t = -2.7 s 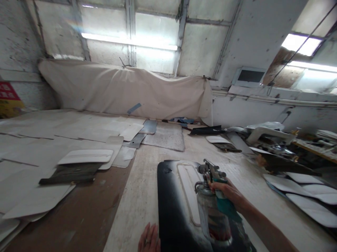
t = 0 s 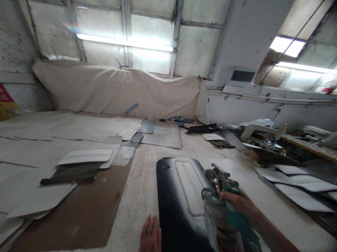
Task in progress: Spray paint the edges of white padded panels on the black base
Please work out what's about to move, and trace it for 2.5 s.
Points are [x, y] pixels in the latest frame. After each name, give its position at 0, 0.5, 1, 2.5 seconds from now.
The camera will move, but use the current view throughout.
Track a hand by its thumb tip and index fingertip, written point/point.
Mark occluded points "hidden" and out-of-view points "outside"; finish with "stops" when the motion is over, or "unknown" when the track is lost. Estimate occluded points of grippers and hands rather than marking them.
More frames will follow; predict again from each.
metal spray gun with teal handle: [220, 209] [215, 200] hidden hidden
right hand: [221, 193]/[224, 198] [211, 182]/[214, 186] unknown

